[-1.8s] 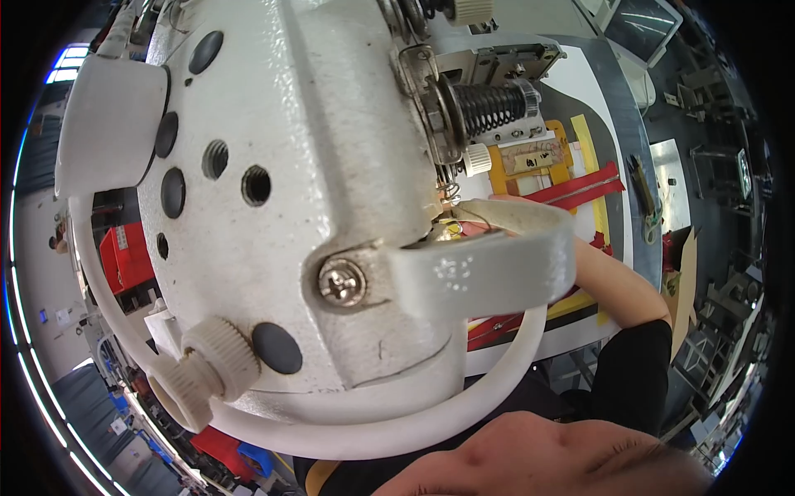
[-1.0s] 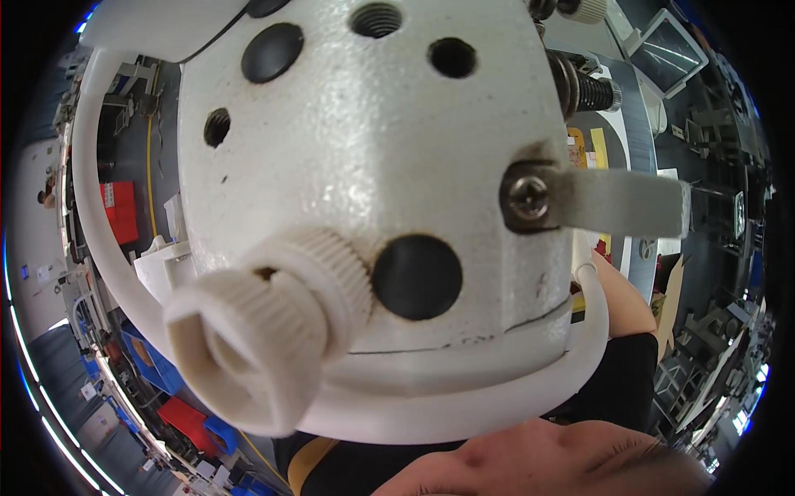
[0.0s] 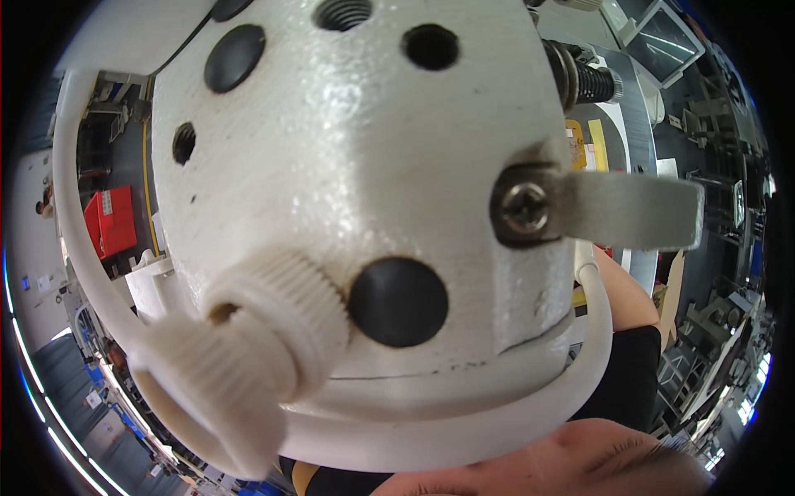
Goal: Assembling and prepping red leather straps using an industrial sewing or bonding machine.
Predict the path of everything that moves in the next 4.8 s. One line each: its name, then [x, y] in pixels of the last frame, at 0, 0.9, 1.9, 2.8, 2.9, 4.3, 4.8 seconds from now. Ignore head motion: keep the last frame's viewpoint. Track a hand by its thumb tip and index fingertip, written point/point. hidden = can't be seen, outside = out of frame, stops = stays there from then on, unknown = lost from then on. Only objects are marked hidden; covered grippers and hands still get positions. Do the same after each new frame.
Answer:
red zipper with leather end tab: hidden hidden hidden [616, 187] [614, 188] [556, 185] [551, 185]
left hand: [412, 334]/[409, 297] [468, 284]/[467, 252] [426, 261]/[427, 237] [425, 247]/[429, 226] [425, 246]/[428, 225] [416, 243]/[413, 213] [417, 238]/[423, 207]
right hand: [503, 239]/[485, 209] [488, 241]/[471, 228] [487, 239]/[470, 227] [468, 244]/[461, 228] [467, 243]/[460, 228] [459, 235]/[454, 216] [461, 236]/[455, 220]

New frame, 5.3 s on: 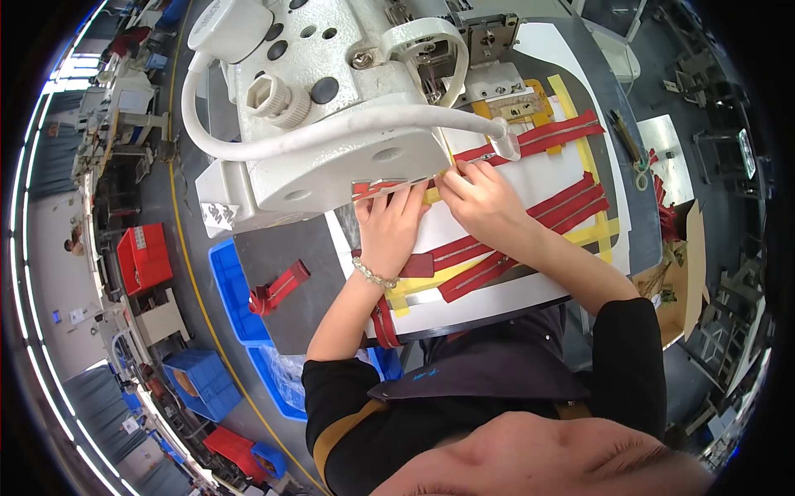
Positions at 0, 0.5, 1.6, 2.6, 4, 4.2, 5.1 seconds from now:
red zipper with leather end tab: [532, 140] [529, 141] [528, 135] [531, 143] [500, 158] stops
left hand: [423, 208]/[423, 181] [423, 207]/[423, 179] [412, 200]/[405, 170] [423, 210]/[392, 168] [422, 214]/[408, 195] [422, 215]/[408, 194] [422, 214]/[407, 187]
right hand: [458, 198]/[450, 184] [457, 196]/[450, 186] [467, 188]/[463, 184] [469, 198]/[464, 188] [478, 160]/[486, 139] [471, 165]/[483, 149] [461, 164]/[478, 168]

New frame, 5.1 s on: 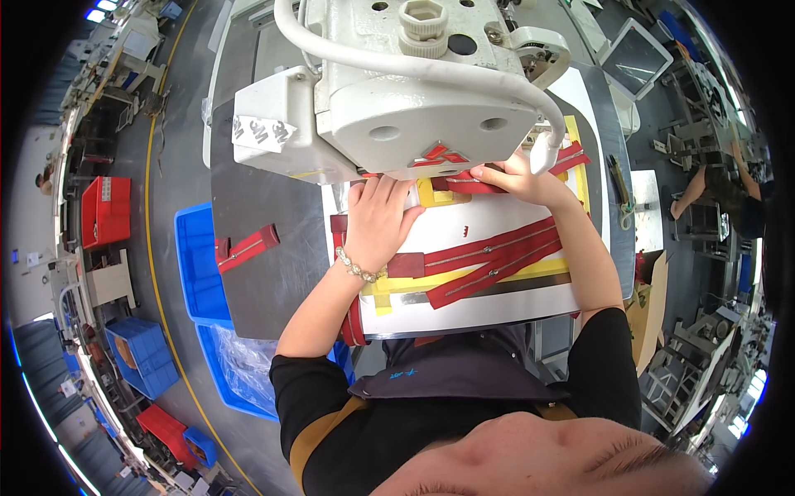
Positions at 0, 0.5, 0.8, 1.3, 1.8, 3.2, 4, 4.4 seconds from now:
red zipper with leather end tab: [507, 175] [535, 186] [570, 184] [558, 199] [473, 261] [441, 251] [380, 277] [347, 283]
left hand: [420, 210]/[413, 179] [418, 210]/[413, 179] [420, 213]/[417, 188] [416, 208]/[417, 201] [413, 233]/[404, 247] [420, 217]/[403, 235] [351, 195]/[340, 217] [340, 220]/[339, 212]
right hand: [473, 168]/[485, 175] [450, 183]/[457, 188] [481, 205]/[492, 207] [478, 210]/[492, 213] [440, 282]/[473, 285] [436, 248]/[432, 260] [431, 352]/[430, 346] [386, 374]/[363, 345]

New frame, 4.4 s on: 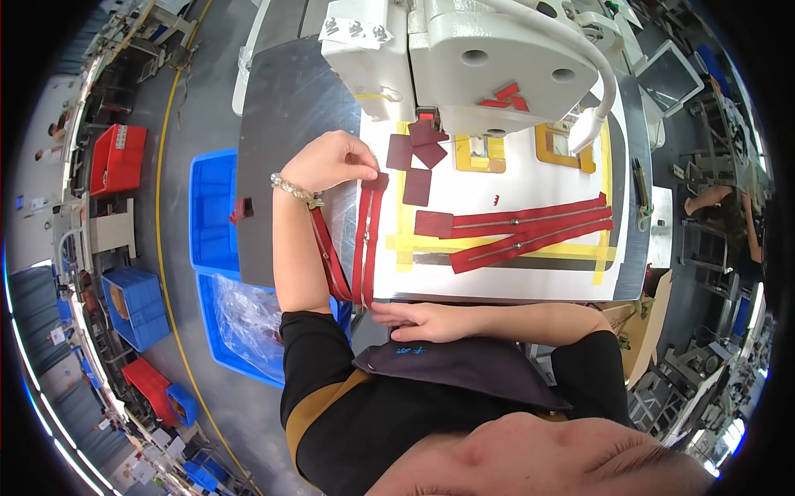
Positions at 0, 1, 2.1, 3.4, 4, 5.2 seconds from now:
red zipper with leather end tab: [368, 238] [367, 215] stops
dark red leather tab: [434, 223] [481, 200] [470, 180] hidden [471, 178] [470, 182]
left hand: [372, 173]/[371, 166] [483, 218]/[474, 192] [464, 190]/[457, 186] [468, 183]/[451, 186] [466, 184]/[453, 186] [466, 192]/[445, 195]
right hand: [394, 336]/[373, 305] [487, 200]/[495, 205] [476, 194]/[472, 180] [472, 197]/[473, 187] [478, 188]/[475, 185] [472, 194]/[465, 188]

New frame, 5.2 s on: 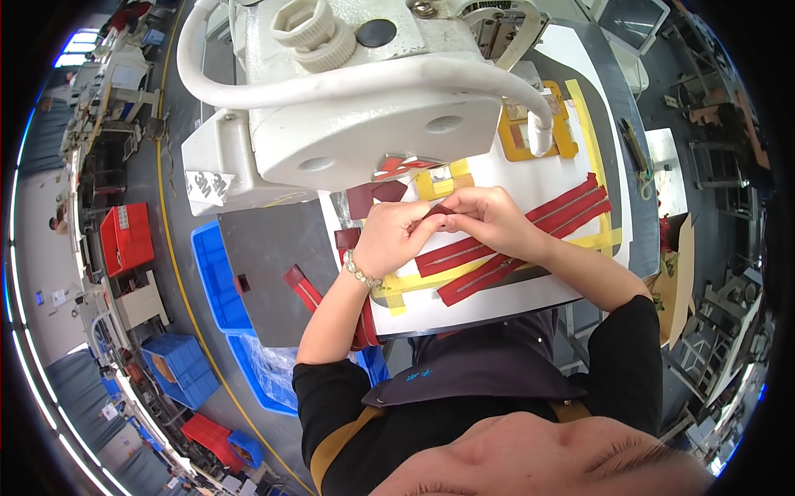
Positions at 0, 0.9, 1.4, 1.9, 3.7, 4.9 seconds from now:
left hand: [440, 220]/[420, 228] [433, 221]/[420, 224] [436, 225]/[424, 224] [428, 222]/[421, 221] [429, 221]/[422, 214] [424, 209]/[412, 213]
right hand: [446, 222]/[438, 217] [447, 226]/[450, 228] [446, 222]/[446, 224] [442, 224]/[438, 222] [443, 221]/[435, 210] [442, 222]/[439, 213]

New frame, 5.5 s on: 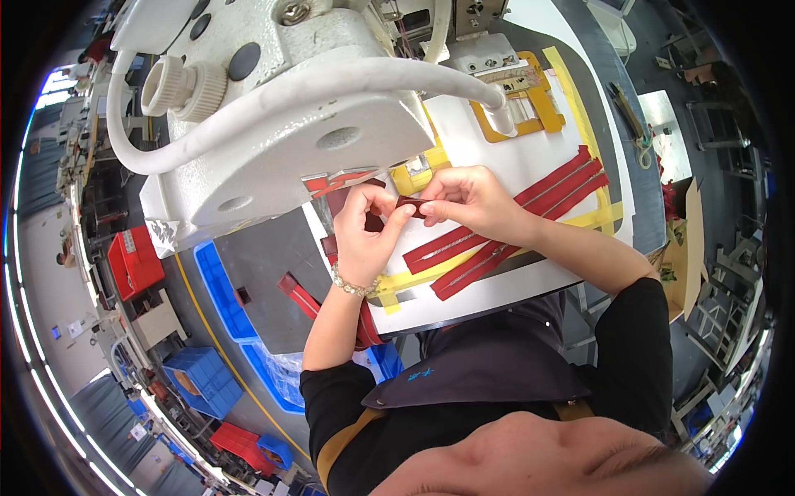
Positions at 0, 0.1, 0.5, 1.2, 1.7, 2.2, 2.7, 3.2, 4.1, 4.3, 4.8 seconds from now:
dark red leather tab: [411, 206] [411, 207] [411, 206] [410, 207] [411, 212] [421, 228] [412, 214] [414, 217] [413, 213] [414, 206] [416, 164]
left hand: [407, 207]/[393, 209] [404, 208]/[390, 210] [410, 211]/[393, 217] [409, 209]/[390, 221] [408, 214]/[390, 225] [424, 235]/[403, 241] [421, 228]/[411, 228] [411, 220]/[405, 222] [406, 214]/[401, 217] [408, 212]/[399, 211] [419, 212]/[410, 175]
right hand: [426, 211]/[424, 210] [425, 210]/[424, 211] [425, 209]/[424, 210] [424, 210]/[422, 211] [424, 214]/[423, 215] [436, 231]/[436, 226] [424, 217]/[429, 216] [423, 216]/[430, 217] [421, 215]/[428, 215] [423, 206]/[430, 208] [417, 157]/[421, 160]

